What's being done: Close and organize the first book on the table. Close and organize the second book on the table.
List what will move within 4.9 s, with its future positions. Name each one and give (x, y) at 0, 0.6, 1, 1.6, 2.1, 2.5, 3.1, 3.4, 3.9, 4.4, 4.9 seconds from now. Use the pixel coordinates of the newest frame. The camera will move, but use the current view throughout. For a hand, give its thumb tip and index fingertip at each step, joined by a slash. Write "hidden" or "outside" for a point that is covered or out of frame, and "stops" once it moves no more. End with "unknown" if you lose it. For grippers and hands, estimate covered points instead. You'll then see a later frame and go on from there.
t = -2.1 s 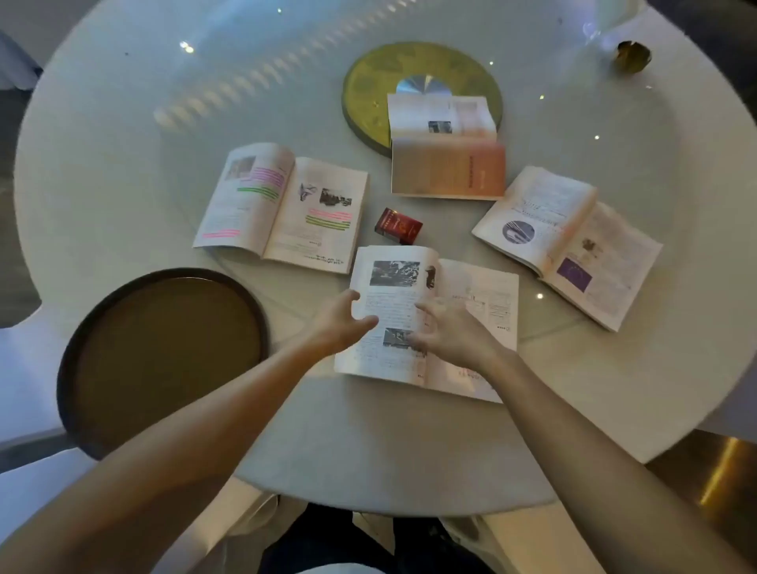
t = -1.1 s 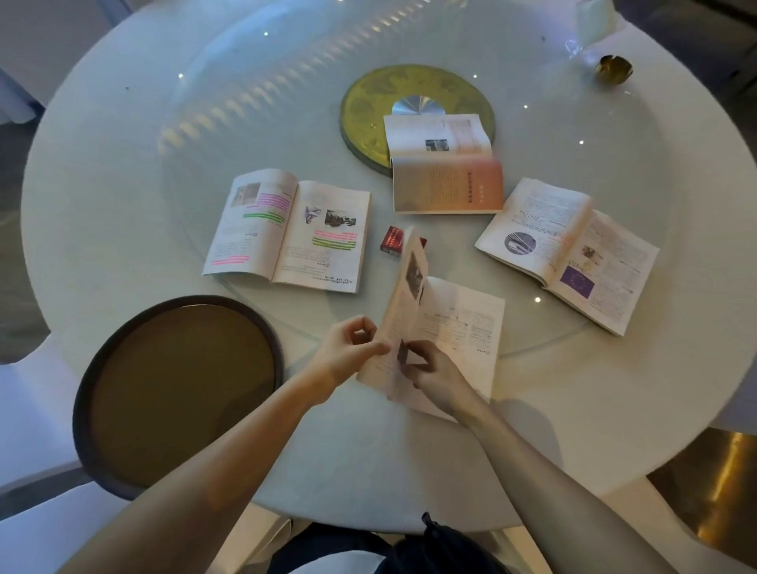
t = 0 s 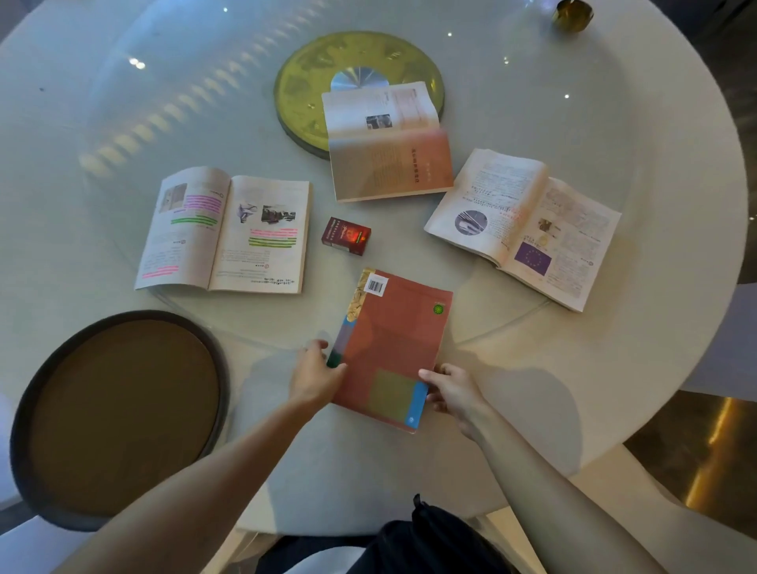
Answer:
Chinese history textbook with yellow relief cover: (389, 348) (390, 327) (387, 285) (385, 340) (374, 326) stops
Chinese history textbook with horse chariot cover: (224, 232) (224, 232) (224, 232) (224, 232) (224, 232) (224, 232) (224, 232) (228, 236) (237, 238) (248, 226) (247, 251)
left hand: (347, 364)/(327, 348) (328, 331)/(333, 313) (329, 298)/(326, 286) (336, 317)/(332, 308) (330, 312)/(334, 302) (322, 323)/(321, 312) (173, 277)/(172, 283) (145, 263)/(120, 268) (170, 267)/(140, 267) (190, 255)/(189, 254) (246, 299)/(252, 297)
right hand: (422, 375)/(426, 380) (451, 322)/(424, 321) (431, 294)/(421, 292) (422, 312)/(423, 326) (404, 309)/(405, 326) (395, 313)/(406, 313) (282, 270)/(306, 264) (286, 261)/(295, 263) (281, 252)/(296, 254) (274, 263)/(275, 259) (272, 278)/(261, 284)

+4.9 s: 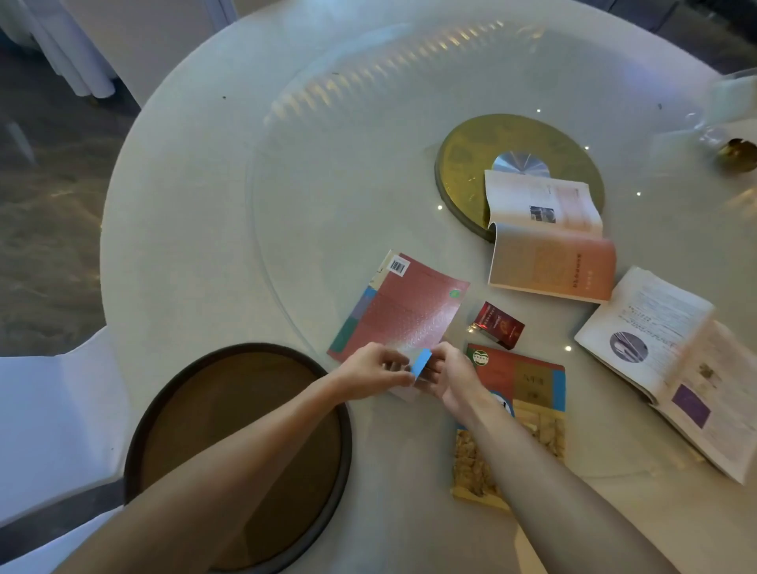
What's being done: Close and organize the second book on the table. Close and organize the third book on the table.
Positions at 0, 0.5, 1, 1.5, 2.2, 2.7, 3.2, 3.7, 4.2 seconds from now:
Chinese history textbook with horse chariot cover: (400, 315) (403, 326) (446, 305) (483, 355) (527, 432) (513, 438) stops
left hand: (412, 379)/(407, 372) (357, 344)/(344, 340) (393, 323)/(410, 318) (436, 351)/(449, 354) (504, 398)/(489, 393) (472, 425)/(466, 413) (471, 413)/(471, 406) (591, 395)/(571, 376) (635, 349)/(591, 330)
right hand: (429, 356)/(419, 360) (440, 371)/(429, 357) (451, 395)/(466, 344) (522, 386)/(542, 336) (581, 418)/(571, 420) (552, 435)/(546, 439) (548, 437)/(542, 425) (657, 438)/(650, 435) (746, 460)/(742, 463)

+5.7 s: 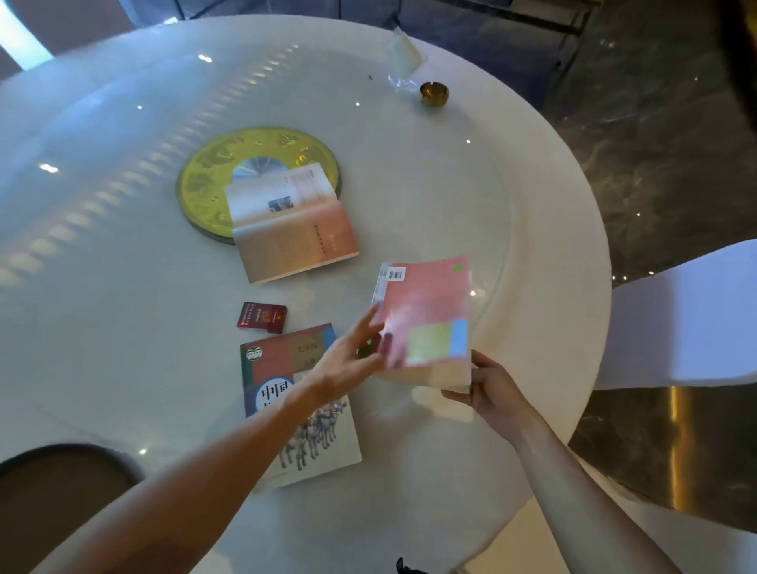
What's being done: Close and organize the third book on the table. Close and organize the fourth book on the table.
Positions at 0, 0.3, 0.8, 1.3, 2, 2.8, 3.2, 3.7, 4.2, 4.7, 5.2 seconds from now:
world history textbook with warship cover: (423, 320) (369, 336) (298, 353) (295, 402) (300, 409) (301, 401) stops
world history book with plain tan front: (290, 221) (290, 221) (290, 221) (290, 221) (290, 221) (290, 221) (290, 221) (291, 220) (310, 228) (371, 280) (406, 303)
left hand: (382, 360)/(379, 311) (320, 376)/(331, 351) (254, 312)/(272, 296) (240, 378)/(242, 368) (261, 423)/(258, 406) (264, 398)/(264, 405) (247, 355)/(230, 356) (251, 256)/(241, 267) (265, 263)/(267, 267) (312, 295)/(316, 300) (347, 290)/(363, 308)
right hand: (459, 385)/(440, 354) (416, 356)/(398, 341) (341, 330)/(360, 314) (326, 379)/(319, 382) (330, 390)/(329, 398) (340, 380)/(340, 379) (348, 335)/(350, 342) (337, 236)/(356, 234) (375, 248)/(372, 250) (443, 302)/(438, 298) (460, 295)/(455, 295)

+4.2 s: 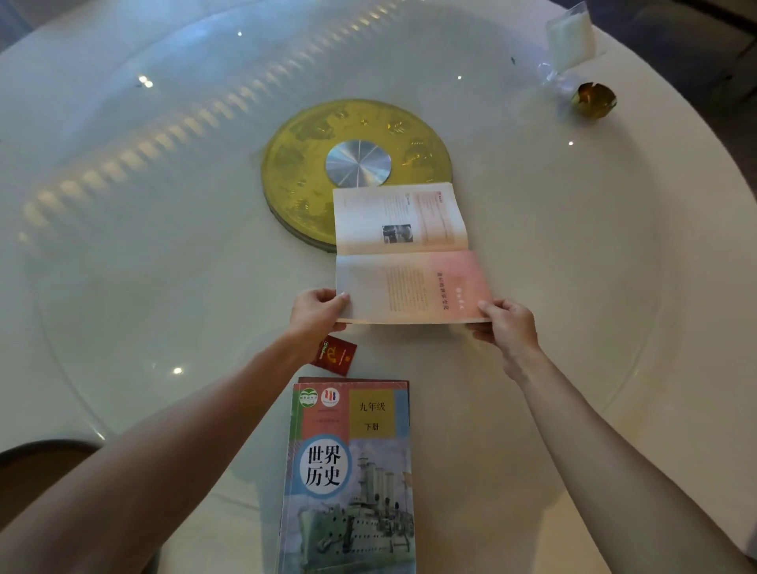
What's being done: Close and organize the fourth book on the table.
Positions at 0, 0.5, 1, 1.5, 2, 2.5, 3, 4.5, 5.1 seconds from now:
world history book with plain tan front: (406, 254) (476, 362) (513, 398) (487, 388) (523, 408) (545, 423) (500, 439) (346, 485) (342, 486)
left hand: (347, 294)/(347, 298) (399, 366)/(402, 372) (445, 372)/(456, 395) (473, 410)/(462, 419) (483, 422)/(475, 416) (461, 431)/(475, 405) (423, 435)/(423, 416) (292, 483)/(292, 462) (298, 499)/(306, 493)
right hand: (484, 308)/(481, 311) (576, 436)/(569, 425) (597, 422)/(588, 418) (562, 397)/(575, 373) (569, 455)/(583, 452) (631, 466)/(598, 441) (586, 440)/(572, 441) (407, 482)/(400, 470) (393, 485)/(381, 486)

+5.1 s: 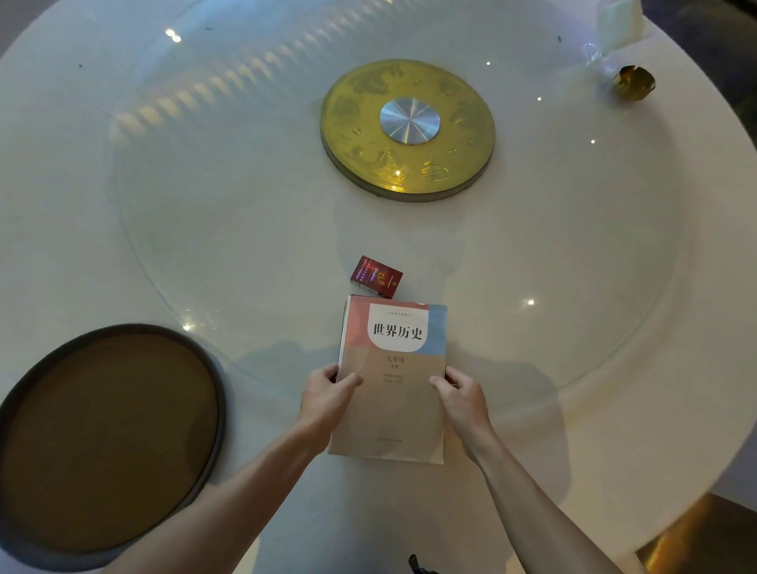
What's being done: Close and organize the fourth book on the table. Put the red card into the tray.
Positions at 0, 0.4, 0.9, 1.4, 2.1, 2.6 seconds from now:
world history book with plain tan front: (392, 378) (391, 357) (390, 327) stops
small red card box: (376, 276) (376, 276) (376, 276) (380, 242) (344, 224) (179, 330)
left hand: (356, 381)/(362, 378) (358, 355)/(362, 357) (358, 316)/(361, 319) (362, 243)/(364, 251) (314, 223)/(317, 226) (146, 354)/(143, 351)
right hand: (434, 381)/(422, 383) (434, 361)/(430, 371) (431, 329)/(431, 343) (412, 244)/(409, 261) (359, 229)/(358, 247) (188, 326)/(202, 328)

